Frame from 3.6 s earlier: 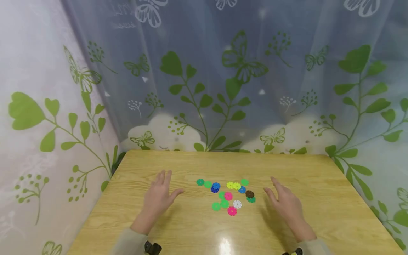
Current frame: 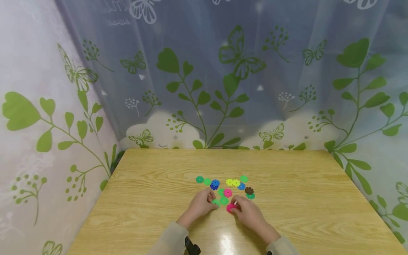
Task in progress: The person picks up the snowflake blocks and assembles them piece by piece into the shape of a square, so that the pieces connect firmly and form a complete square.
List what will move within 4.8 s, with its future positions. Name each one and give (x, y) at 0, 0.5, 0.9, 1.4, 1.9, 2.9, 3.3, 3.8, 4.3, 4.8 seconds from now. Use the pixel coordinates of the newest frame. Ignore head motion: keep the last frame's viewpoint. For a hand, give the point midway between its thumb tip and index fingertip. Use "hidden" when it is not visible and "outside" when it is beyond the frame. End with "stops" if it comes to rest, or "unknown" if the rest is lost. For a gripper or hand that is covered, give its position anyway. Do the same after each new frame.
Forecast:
light green snowflake block: (216, 203) (216, 201) (215, 194) (216, 188) (217, 187) (219, 188) (218, 188) (218, 186) (216, 187) (213, 185)
pink snowflake block: (230, 208) (231, 203) (230, 197) (227, 190) (225, 188) (225, 187) (224, 187) (225, 186) (225, 186) (221, 185)
left hand: (216, 199) (215, 194) (214, 186) (215, 181) (215, 180) (217, 181) (218, 182) (218, 180) (219, 182) (216, 181)
right hand: (229, 204) (230, 198) (231, 193) (228, 186) (226, 184) (226, 185) (225, 186) (225, 184) (226, 184) (232, 186)

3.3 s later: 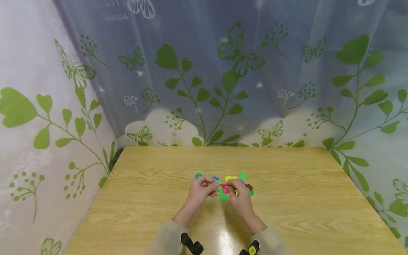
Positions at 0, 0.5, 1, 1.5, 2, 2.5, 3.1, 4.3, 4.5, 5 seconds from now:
white snowflake block: hidden hidden hidden (235, 198) (235, 198) (235, 196) (235, 197) (237, 188) stops
right hand: (224, 183) (224, 182) (225, 181) (231, 183) (235, 188) (232, 192) (232, 194) (232, 184) (232, 183) (233, 179)

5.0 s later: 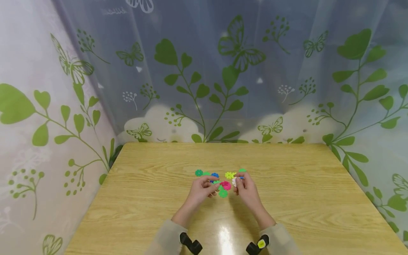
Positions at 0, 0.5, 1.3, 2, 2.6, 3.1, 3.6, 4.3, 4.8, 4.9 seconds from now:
pink snowflake block: (224, 184) (224, 184) (225, 187) (222, 185) (219, 182) (217, 181) (216, 180) (217, 181) stops
white snowflake block: (235, 182) (231, 184) (229, 186) (226, 185) (226, 182) stops
right hand: (233, 175) (229, 177) (228, 179) (226, 178) (230, 178) (237, 176) (245, 177) (250, 176) (245, 178) (245, 179)

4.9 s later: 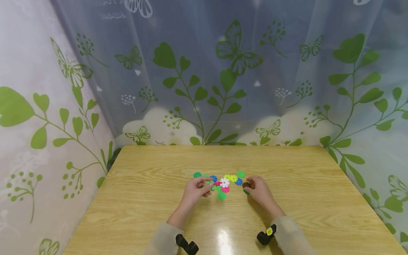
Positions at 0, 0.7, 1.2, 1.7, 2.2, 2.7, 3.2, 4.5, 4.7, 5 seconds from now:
brown snowflake block: (246, 186) (247, 181) (248, 181) (243, 178) (235, 181) (231, 183) stops
right hand: (243, 181) (245, 178) (247, 177) (243, 174) (236, 177) (232, 180) (231, 181) stops

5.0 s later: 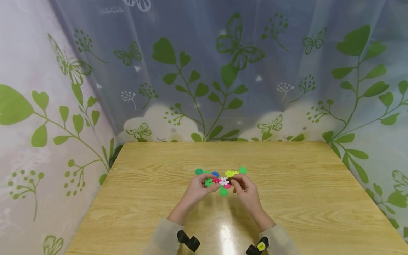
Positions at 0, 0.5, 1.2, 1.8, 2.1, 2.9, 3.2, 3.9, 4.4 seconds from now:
right hand: (229, 177) (229, 178) (228, 180) (235, 179) (240, 178) (247, 181) (246, 183) (246, 183) (247, 180)

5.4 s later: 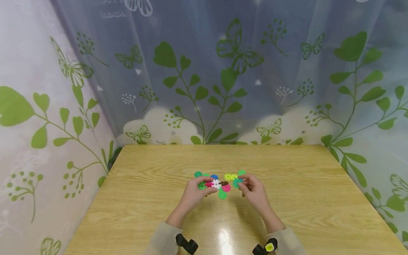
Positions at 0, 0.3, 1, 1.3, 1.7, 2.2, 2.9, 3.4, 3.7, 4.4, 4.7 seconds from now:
light green snowflake block: (202, 186) (202, 186) (204, 187) (204, 187) (203, 188) (204, 189) (205, 192) (205, 214) (210, 223) (210, 220) (208, 217)
pink snowflake block: (209, 184) (209, 184) (211, 186) (209, 185) (209, 187) (210, 189) (211, 199) (211, 207) (213, 214) (212, 211) (210, 208)
white snowflake block: (216, 184) (216, 184) (218, 186) (217, 185) (217, 187) (217, 188) (217, 189) (217, 203) (217, 209) (214, 204) (211, 201)
teal green snowflake block: (238, 183) (234, 182) (233, 185) (232, 186) (230, 189) (230, 188) (229, 187) (224, 190) (222, 192) (219, 188) (215, 185)
left hand: (216, 181) (216, 181) (217, 182) (217, 182) (217, 185) (218, 185) (220, 186) (222, 188) (224, 189) (219, 186) (215, 182)
right hand: (237, 179) (234, 178) (231, 180) (231, 181) (229, 184) (229, 182) (229, 180) (226, 183) (224, 185) (230, 185) (227, 188)

